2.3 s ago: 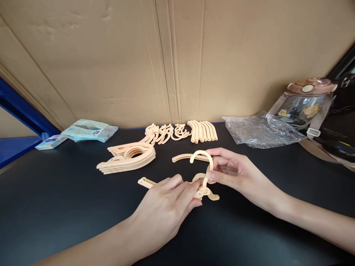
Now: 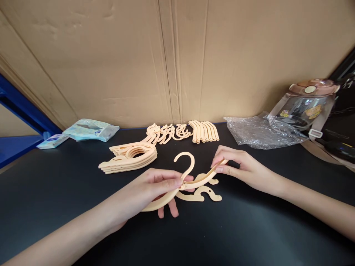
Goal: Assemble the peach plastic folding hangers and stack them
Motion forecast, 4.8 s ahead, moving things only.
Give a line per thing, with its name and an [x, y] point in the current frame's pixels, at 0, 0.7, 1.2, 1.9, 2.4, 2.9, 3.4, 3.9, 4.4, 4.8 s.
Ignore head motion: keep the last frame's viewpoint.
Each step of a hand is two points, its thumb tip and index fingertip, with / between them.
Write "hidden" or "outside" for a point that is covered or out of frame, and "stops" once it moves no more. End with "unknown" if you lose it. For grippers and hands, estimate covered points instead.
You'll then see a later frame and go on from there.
peach folding hanger with hook: [180, 183] [181, 184] [179, 183] [178, 189] [179, 187] [180, 184] [192, 196] [211, 202] [234, 175] [233, 176]
curved peach hanger arm: [206, 179] [207, 181] [206, 181] [204, 184] [206, 185] [205, 185] [213, 176] [212, 168] [218, 148] [217, 156]
notched peach hanger end piece: [200, 178] [200, 178] [200, 178] [200, 178] [200, 178] [200, 178] [200, 178] [200, 178] [200, 178] [190, 181]
left hand: [189, 176]/[195, 180] [191, 180]/[196, 183] [188, 175]/[194, 178] [187, 185]/[198, 184] [187, 183]/[195, 183] [184, 182]/[192, 178] [186, 198]/[201, 179] [194, 207]/[205, 185] [185, 193]/[195, 187] [179, 189]/[184, 189]
right hand: [215, 168]/[214, 172] [214, 172]/[214, 175] [214, 172]/[214, 177] [213, 173]/[214, 178] [213, 171]/[216, 180] [212, 169]/[217, 181] [218, 161]/[221, 144] [215, 179]/[203, 146] [221, 148]/[212, 147] [220, 164]/[212, 156]

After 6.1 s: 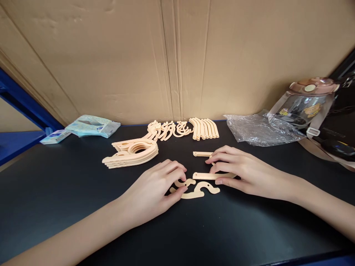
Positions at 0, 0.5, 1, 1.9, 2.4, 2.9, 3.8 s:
peach folding hanger with hook: [216, 174] [211, 173] [209, 173] [204, 180] [204, 183] [203, 185] [201, 188]
curved peach hanger arm: [206, 154] [204, 155] [203, 157] [198, 161] [198, 162] stops
notched peach hanger end piece: [182, 183] [183, 177] [173, 167] [177, 182] [178, 184] [179, 187] [184, 196]
left hand: [184, 185]/[183, 186] [178, 173]/[177, 180] [177, 168]/[175, 171] [191, 187]/[170, 193] [191, 187]/[172, 195] [188, 190]/[173, 197] [189, 196]/[177, 204]
right hand: [218, 181]/[215, 180] [215, 177]/[211, 177] [216, 178]/[213, 181] [213, 185]/[212, 190] [212, 187]/[212, 191] [211, 189]/[212, 191] [210, 190]/[210, 192]

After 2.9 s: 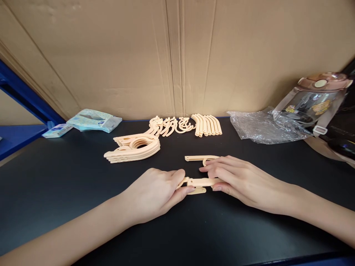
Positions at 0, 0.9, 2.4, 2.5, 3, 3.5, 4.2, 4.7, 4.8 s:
peach folding hanger with hook: [205, 181] [204, 184] [210, 179] [208, 183] [201, 177] [193, 176] [192, 170] [186, 174] [186, 178]
curved peach hanger arm: [200, 158] [199, 159] [206, 151] [208, 162] [210, 168] [200, 173] [201, 166] [196, 171] [198, 176]
notched peach hanger end piece: [181, 183] [186, 192] hidden hidden hidden hidden hidden hidden hidden
notched peach hanger end piece: [199, 191] [199, 191] [199, 191] [199, 191] [199, 191] [199, 191] [198, 196] [236, 175] [236, 175]
left hand: [190, 186]/[175, 193] [191, 192]/[179, 199] [180, 175]/[194, 176] [179, 170]/[192, 169] [185, 188]/[191, 174] [186, 177]/[196, 167] [186, 178]/[195, 174] [180, 171]/[186, 170] [182, 175]/[184, 173]
right hand: [214, 186]/[215, 188] [213, 186]/[212, 188] [218, 168]/[212, 168] [219, 172]/[209, 173] [213, 182]/[203, 175] [210, 176]/[200, 175] [218, 200]/[211, 206] [221, 173]/[232, 168] [221, 181]/[233, 171]

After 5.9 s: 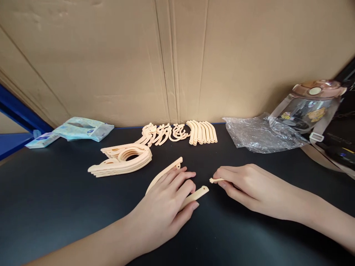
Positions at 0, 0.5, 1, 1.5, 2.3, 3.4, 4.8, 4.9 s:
peach folding hanger with hook: [186, 196] [185, 197] [186, 200] [188, 206] [189, 203] [193, 205] [184, 221] [185, 213]
curved peach hanger arm: [192, 197] [192, 197] [195, 200] [196, 207] [195, 203] [197, 205] [198, 226] [203, 219]
notched peach hanger end piece: [220, 180] [215, 186] [216, 190] [214, 201] [217, 192] [219, 204] [226, 202] [228, 183]
left hand: [195, 202]/[194, 197] [188, 200]/[190, 204] [193, 206]/[184, 217] [192, 212]/[178, 226] [192, 209]/[186, 217] [193, 208]/[183, 219] [183, 190]/[195, 192] [180, 186]/[194, 184]
right hand: [221, 183]/[228, 193] [217, 190]/[223, 200] [215, 197]/[219, 202] [214, 207]/[219, 213] [213, 199]/[222, 206] [214, 214]/[223, 216] [219, 234]/[238, 227] [225, 226]/[238, 227]

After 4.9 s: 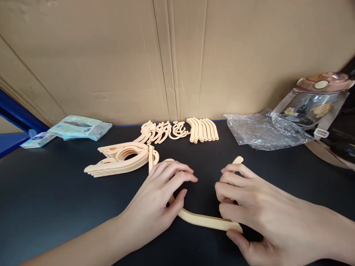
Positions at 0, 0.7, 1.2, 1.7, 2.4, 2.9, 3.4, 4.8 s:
peach folding hanger with hook: [187, 215] [192, 193] [206, 194] [201, 191] [205, 201] [205, 203] [146, 148] [122, 152]
curved peach hanger arm: [206, 222] [213, 198] [222, 179] hidden hidden hidden hidden hidden
notched peach hanger end piece: [232, 183] [217, 173] [211, 163] hidden hidden hidden hidden hidden
left hand: [181, 187]/[195, 184] [166, 189]/[192, 172] [176, 192]/[197, 167] [192, 209]/[197, 170] [193, 218]/[206, 180] [195, 219]/[206, 181] [136, 166]/[139, 135] [111, 161]/[116, 138]
right hand: [230, 228]/[244, 230] [229, 193]/[221, 181] [230, 173]/[217, 173] [220, 195]/[213, 192] [214, 234]/[202, 208] [216, 232]/[202, 209] [220, 177]/[212, 169] [211, 190]/[201, 176]

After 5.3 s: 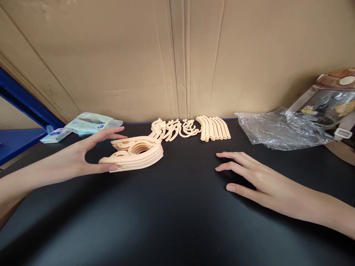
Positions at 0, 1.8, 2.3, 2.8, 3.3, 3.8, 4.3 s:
notched peach hanger end piece: hidden [157, 126] [157, 126] [153, 126] [171, 108] [162, 124] [162, 125]
left hand: [124, 159]/[124, 128] outside/[212, 258] [193, 211]/[207, 193] [190, 210]/[203, 190] stops
right hand: [230, 189]/[218, 174] [238, 195]/[221, 175] [181, 131]/[180, 132] [159, 122]/[158, 125] [176, 105]/[179, 108] [166, 122]/[167, 123] [165, 125]/[168, 122]

